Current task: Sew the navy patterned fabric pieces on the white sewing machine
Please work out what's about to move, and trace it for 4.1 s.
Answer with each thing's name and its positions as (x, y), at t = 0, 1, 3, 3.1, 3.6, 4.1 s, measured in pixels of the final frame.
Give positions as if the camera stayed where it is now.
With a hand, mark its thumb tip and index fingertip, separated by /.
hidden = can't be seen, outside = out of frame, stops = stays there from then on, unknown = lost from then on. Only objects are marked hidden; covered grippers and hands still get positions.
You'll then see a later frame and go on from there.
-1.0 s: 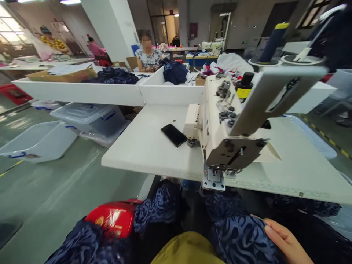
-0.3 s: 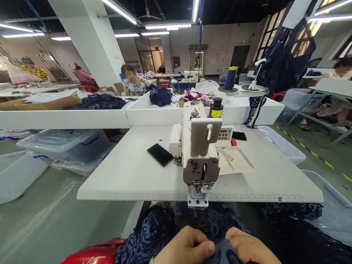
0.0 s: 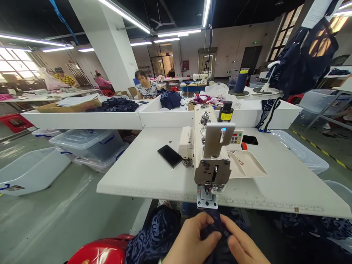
navy patterned fabric piece: (216, 236) (218, 221) (188, 221) (184, 226) (195, 221) (207, 216)
left hand: (217, 236)/(216, 232) (206, 221)/(212, 208) (192, 225)/(193, 213) (208, 237)/(207, 224) unknown
right hand: (225, 236)/(213, 218) (211, 186)/(209, 183) unknown

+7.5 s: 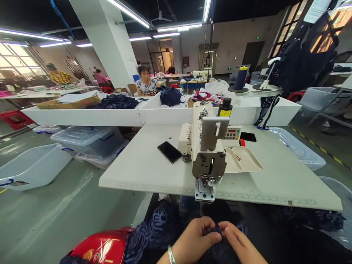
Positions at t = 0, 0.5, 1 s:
navy patterned fabric piece: (216, 242) (216, 219) (214, 213)
left hand: (222, 239)/(215, 238) (206, 207)/(214, 198) (199, 209)/(205, 195)
right hand: (224, 227)/(217, 228) (217, 183)/(213, 184) (207, 175)/(201, 171)

